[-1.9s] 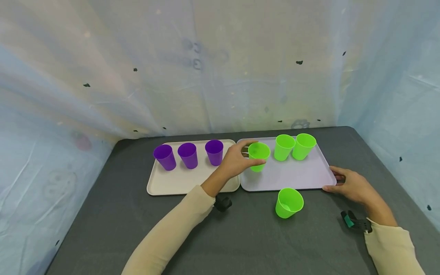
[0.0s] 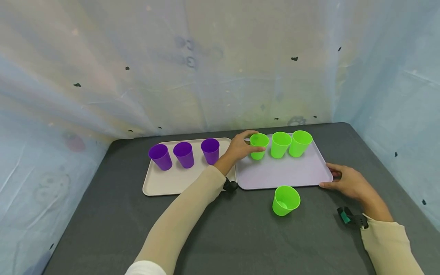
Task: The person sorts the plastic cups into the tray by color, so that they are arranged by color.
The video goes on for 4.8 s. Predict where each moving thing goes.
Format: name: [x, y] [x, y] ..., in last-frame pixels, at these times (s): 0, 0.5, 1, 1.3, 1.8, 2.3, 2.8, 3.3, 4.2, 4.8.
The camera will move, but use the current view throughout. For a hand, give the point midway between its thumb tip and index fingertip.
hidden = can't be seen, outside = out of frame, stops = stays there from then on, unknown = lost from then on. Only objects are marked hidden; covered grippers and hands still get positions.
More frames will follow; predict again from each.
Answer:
green plastic cup: [285, 200] [285, 200] [285, 200] [285, 200] [285, 200] [285, 200] [285, 200] [285, 200] [287, 200] [281, 191]
left hand: [260, 140] [256, 137] [249, 132] [251, 141] [261, 156] [273, 180] [277, 188] [285, 196] [286, 198] [281, 189]

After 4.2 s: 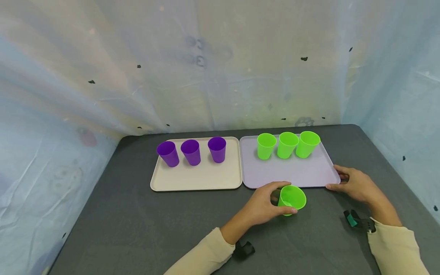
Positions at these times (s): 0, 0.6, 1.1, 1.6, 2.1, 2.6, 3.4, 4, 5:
green plastic cup: [292, 200] [287, 192] [277, 174] [270, 164] stops
left hand: [292, 198] [287, 189] [277, 170] [269, 159] [268, 156] [266, 157] [266, 157] [247, 162] [150, 164]
right hand: [328, 176] [328, 176] [328, 176] [328, 176] [328, 176] [328, 176] [328, 176] [328, 177] [328, 162]

